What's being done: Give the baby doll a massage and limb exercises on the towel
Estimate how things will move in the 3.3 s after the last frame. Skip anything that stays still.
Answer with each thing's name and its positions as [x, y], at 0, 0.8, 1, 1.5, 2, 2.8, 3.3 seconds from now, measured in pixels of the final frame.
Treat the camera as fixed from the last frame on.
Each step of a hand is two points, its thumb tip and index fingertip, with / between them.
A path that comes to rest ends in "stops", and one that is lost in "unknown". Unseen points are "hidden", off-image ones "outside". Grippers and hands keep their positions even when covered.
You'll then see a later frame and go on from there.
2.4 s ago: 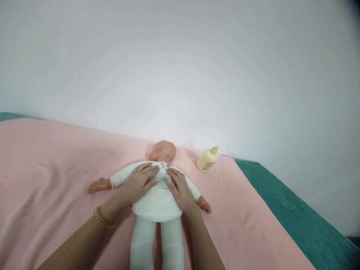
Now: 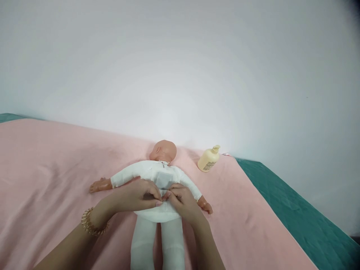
left hand: [160, 204]/[160, 208] [161, 198]/[162, 201] [160, 186]/[161, 189] [159, 184]/[164, 177] [159, 181]/[164, 176] [159, 178]/[161, 170] [159, 180]/[161, 171]
right hand: [170, 194]/[163, 205] [168, 189]/[162, 198] [174, 181]/[167, 187] [169, 177]/[164, 175] [170, 176]/[164, 174] [168, 177]/[165, 169] [167, 178]/[164, 171]

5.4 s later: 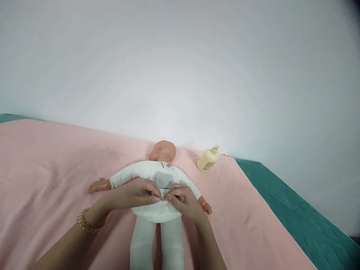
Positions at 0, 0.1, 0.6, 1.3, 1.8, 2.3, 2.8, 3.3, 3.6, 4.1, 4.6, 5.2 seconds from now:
left hand: [159, 200]/[163, 203] [158, 198]/[163, 201] [160, 194]/[160, 200] [159, 186]/[156, 195] [149, 163]/[156, 168] [155, 170]/[160, 172] [154, 172]/[160, 171] [156, 175]/[162, 172] stops
right hand: [168, 197]/[163, 204] [169, 194]/[163, 201] [170, 190]/[162, 199] [170, 186]/[162, 193] [174, 176]/[169, 170] [171, 176]/[165, 173] [171, 176]/[166, 172] [169, 177]/[165, 170] [169, 177]/[164, 172] [167, 179]/[165, 169] [166, 179]/[165, 169] [178, 178]/[174, 170]

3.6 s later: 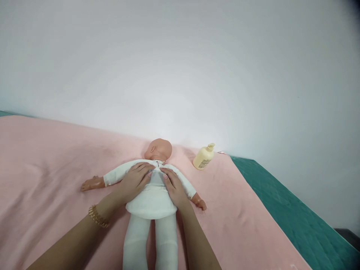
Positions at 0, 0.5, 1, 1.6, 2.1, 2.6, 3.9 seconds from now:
right hand: [164, 174]/[159, 169] [162, 176]/[161, 166] [161, 176]/[161, 167] [173, 175]/[169, 167] [164, 217]/[158, 220] [163, 211]/[159, 221] [163, 195]/[160, 203]

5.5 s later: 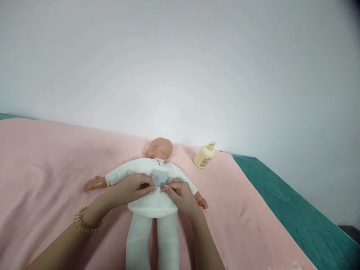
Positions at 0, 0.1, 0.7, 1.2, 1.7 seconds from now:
right hand: [164, 186]/[160, 193] [166, 184]/[161, 192] [166, 168]/[161, 173] [167, 167]/[161, 169] [164, 167]/[159, 171]

